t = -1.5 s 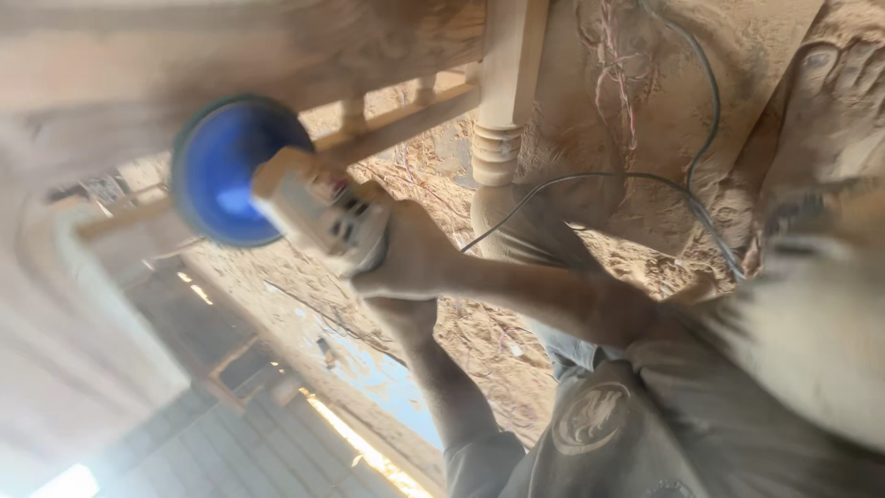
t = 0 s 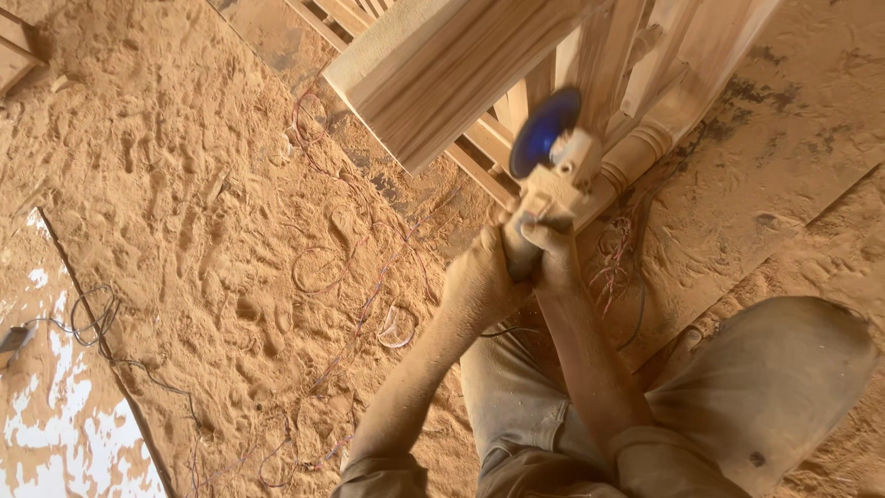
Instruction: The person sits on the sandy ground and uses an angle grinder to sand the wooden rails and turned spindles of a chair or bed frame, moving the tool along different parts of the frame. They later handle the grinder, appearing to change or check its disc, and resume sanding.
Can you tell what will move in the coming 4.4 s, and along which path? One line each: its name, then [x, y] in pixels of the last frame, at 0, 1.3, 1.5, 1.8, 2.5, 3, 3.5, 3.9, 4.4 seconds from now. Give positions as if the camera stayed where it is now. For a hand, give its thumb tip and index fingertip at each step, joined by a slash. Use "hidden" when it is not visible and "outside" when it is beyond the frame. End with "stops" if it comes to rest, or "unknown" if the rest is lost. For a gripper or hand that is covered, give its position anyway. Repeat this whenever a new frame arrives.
angle grinder with blue sanding disc: [550, 187] [529, 193] [538, 229] [536, 195] [539, 188] [572, 248] [542, 214] [538, 217] [536, 247]
left hand: [531, 277]/[495, 239] [505, 276]/[473, 250] [518, 300]/[489, 257] [509, 282]/[479, 248] [507, 283]/[479, 244] [546, 316]/[522, 288] [522, 289]/[491, 260] [521, 287]/[490, 258] [529, 303]/[501, 285]
right hand: [524, 228]/[521, 186] [501, 240]/[502, 199] [519, 255]/[514, 228] [509, 237]/[508, 202] [510, 233]/[512, 191] [545, 273]/[543, 248] [516, 254]/[518, 218] [513, 251]/[520, 217] [522, 274]/[518, 249]

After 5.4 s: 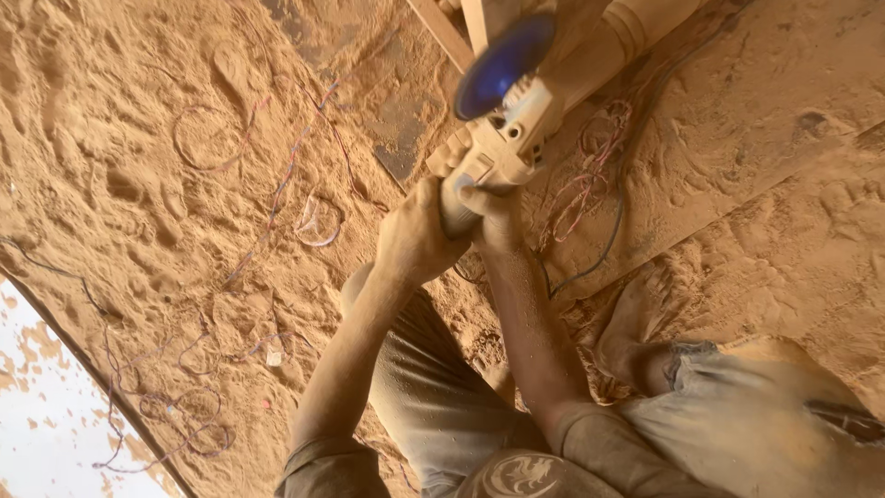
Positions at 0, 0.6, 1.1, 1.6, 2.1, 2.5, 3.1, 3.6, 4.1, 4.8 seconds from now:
angle grinder with blue sanding disc: [495, 145] [490, 172] [458, 171] [469, 162] [471, 157] [457, 161] [445, 165] [450, 167] [451, 170] [446, 160]
left hand: [468, 223]/[436, 191] [465, 235]/[439, 201] [432, 227]/[412, 197] [442, 216]/[415, 187] [440, 209]/[409, 184] [426, 216]/[400, 194] [426, 222]/[396, 199] [421, 222]/[389, 188] [424, 226]/[399, 196] [419, 225]/[392, 192]
right hand: [458, 191]/[469, 138] [464, 202]/[469, 170] [432, 198]/[440, 173] [454, 177]/[458, 149] [446, 179]/[455, 145] [430, 181]/[443, 153] [416, 198]/[430, 163] [427, 189]/[444, 147] [424, 189]/[430, 165] [429, 184]/[441, 148]

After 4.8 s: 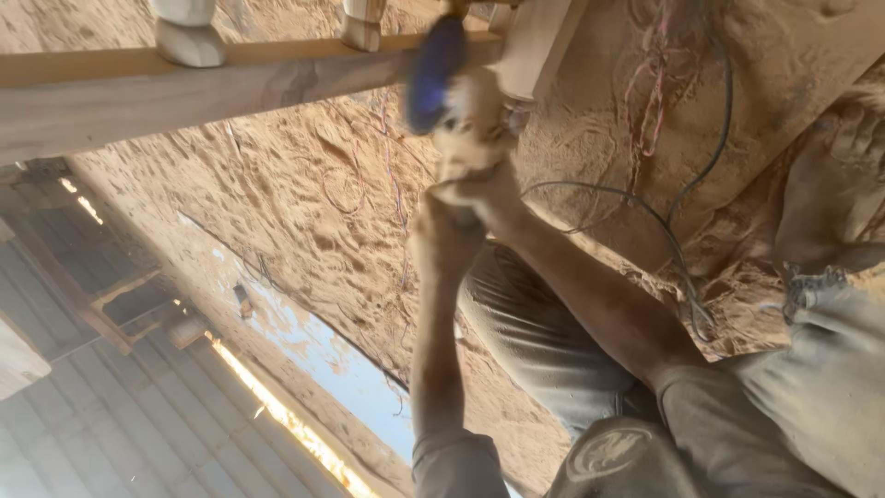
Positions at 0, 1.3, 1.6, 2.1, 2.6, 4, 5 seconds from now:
angle grinder with blue sanding disc: [467, 142] [486, 144] [391, 162] [494, 125] [664, 16] outside [714, 35]
left hand: [480, 207]/[445, 189] [487, 200]/[461, 184] [431, 231]/[390, 216] [501, 180]/[475, 165] [617, 127]/[582, 93] outside [802, 124]/[734, 138]
right hand: [443, 186]/[444, 144] [463, 185]/[463, 157] [359, 237]/[358, 186] [468, 167]/[465, 140] [611, 63]/[625, 10] outside [713, 80]/[735, 36]

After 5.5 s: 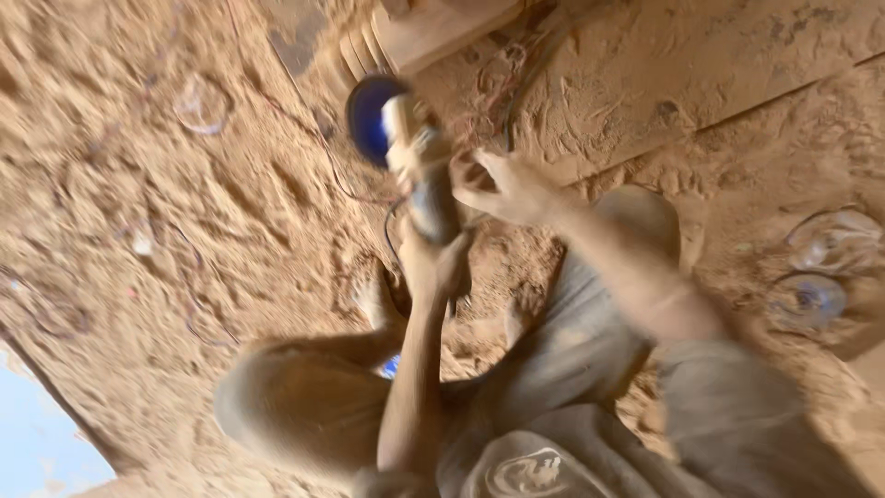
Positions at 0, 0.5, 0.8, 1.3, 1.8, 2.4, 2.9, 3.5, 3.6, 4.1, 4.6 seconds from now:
angle grinder with blue sanding disc: [419, 163] [367, 234] [379, 212] [405, 193] [459, 161] [501, 164] [500, 162] [524, 140] [534, 138] [529, 136] [521, 130]
tangled red electrical wire: [494, 90] [505, 106] [651, 134] [701, 298] stops
left hand: [467, 230]/[421, 213] [428, 289]/[389, 278] [438, 282]/[407, 265] [451, 257]/[416, 234] [484, 237]/[445, 218] [498, 237]/[461, 206] [493, 230]/[463, 196] [511, 247]/[474, 188] [479, 277]/[438, 216] [266, 359]/[213, 368] [287, 362]/[252, 371]
right hand: [457, 198]/[464, 169] [563, 96]/[533, 58] [689, 155]/[714, 115] [647, 355]/[671, 325] [462, 204]/[459, 182] [483, 190]/[484, 174] [480, 183]/[482, 170] [505, 163]/[507, 142] [513, 161]/[515, 140] [505, 159]/[511, 129] [499, 155]/[502, 123]

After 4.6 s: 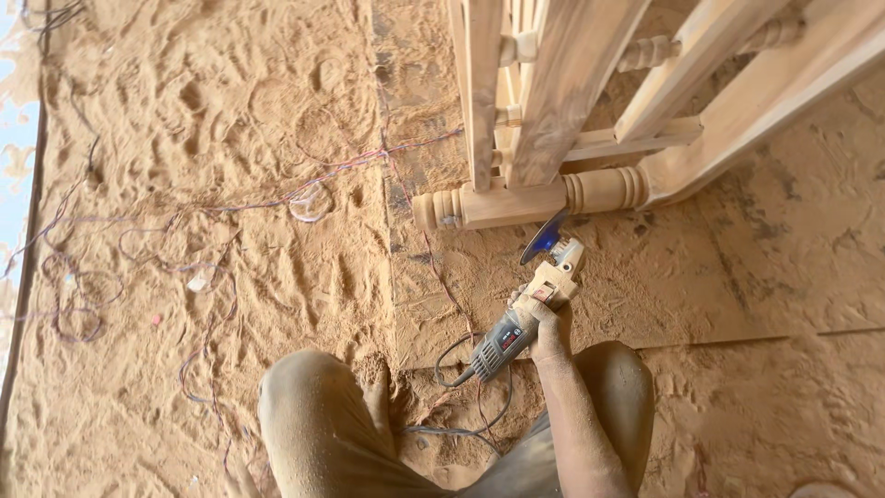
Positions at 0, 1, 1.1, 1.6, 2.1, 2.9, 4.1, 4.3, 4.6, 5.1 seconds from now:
angle grinder with blue sanding disc: [546, 289] [557, 284] [557, 281] [566, 273] [559, 286] [442, 275] [503, 272] [522, 291] [540, 325] [544, 323]
left hand: [258, 435]/[219, 433] [256, 428]/[228, 435] [192, 405]/[171, 384] [191, 355]/[236, 211] [493, 322]/[483, 294] [471, 339]/[450, 315] [503, 350]/[474, 313] [514, 368]/[476, 317] [514, 393]/[481, 342] [526, 403]/[488, 351]
right hand: [525, 301]/[533, 281] [543, 295]/[552, 271] [548, 288]/[556, 268] [556, 278]/[564, 257] [547, 287]/[559, 264] [622, 377]/[557, 327] [484, 312]/[497, 277] [493, 329]/[501, 295] [510, 367]/[527, 330] [521, 351]/[533, 315]

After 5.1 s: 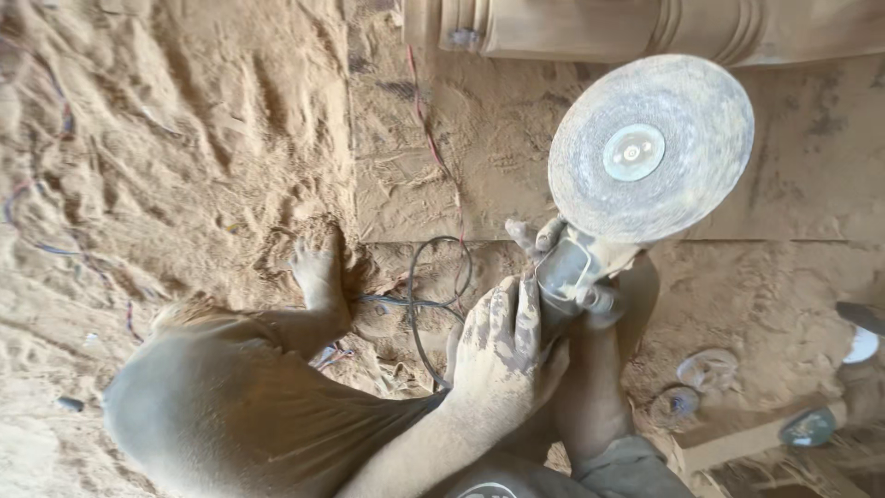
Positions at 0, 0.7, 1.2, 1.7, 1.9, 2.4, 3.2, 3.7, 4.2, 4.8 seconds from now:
angle grinder with blue sanding disc: [595, 249] [642, 242] [619, 249] [591, 221] [578, 217] [549, 207] [567, 190] [565, 177] [572, 177] [607, 194]
left hand: [557, 346]/[521, 283] [462, 337]/[479, 281] [564, 333]/[537, 250] [527, 376]/[542, 285] [525, 374]/[540, 289] [528, 312]/[491, 233] [516, 250]/[495, 197] [521, 269]/[507, 222] [538, 249]/[508, 214] [546, 275]/[525, 219]
right hand: [551, 273]/[567, 221] [620, 273]/[617, 220] [610, 291]/[603, 214] [590, 301]/[573, 217] [619, 311]/[641, 229] [547, 249]/[538, 220] [559, 213]/[557, 172] [541, 218]/[540, 164] [555, 209]/[554, 162] [609, 234]/[591, 183]

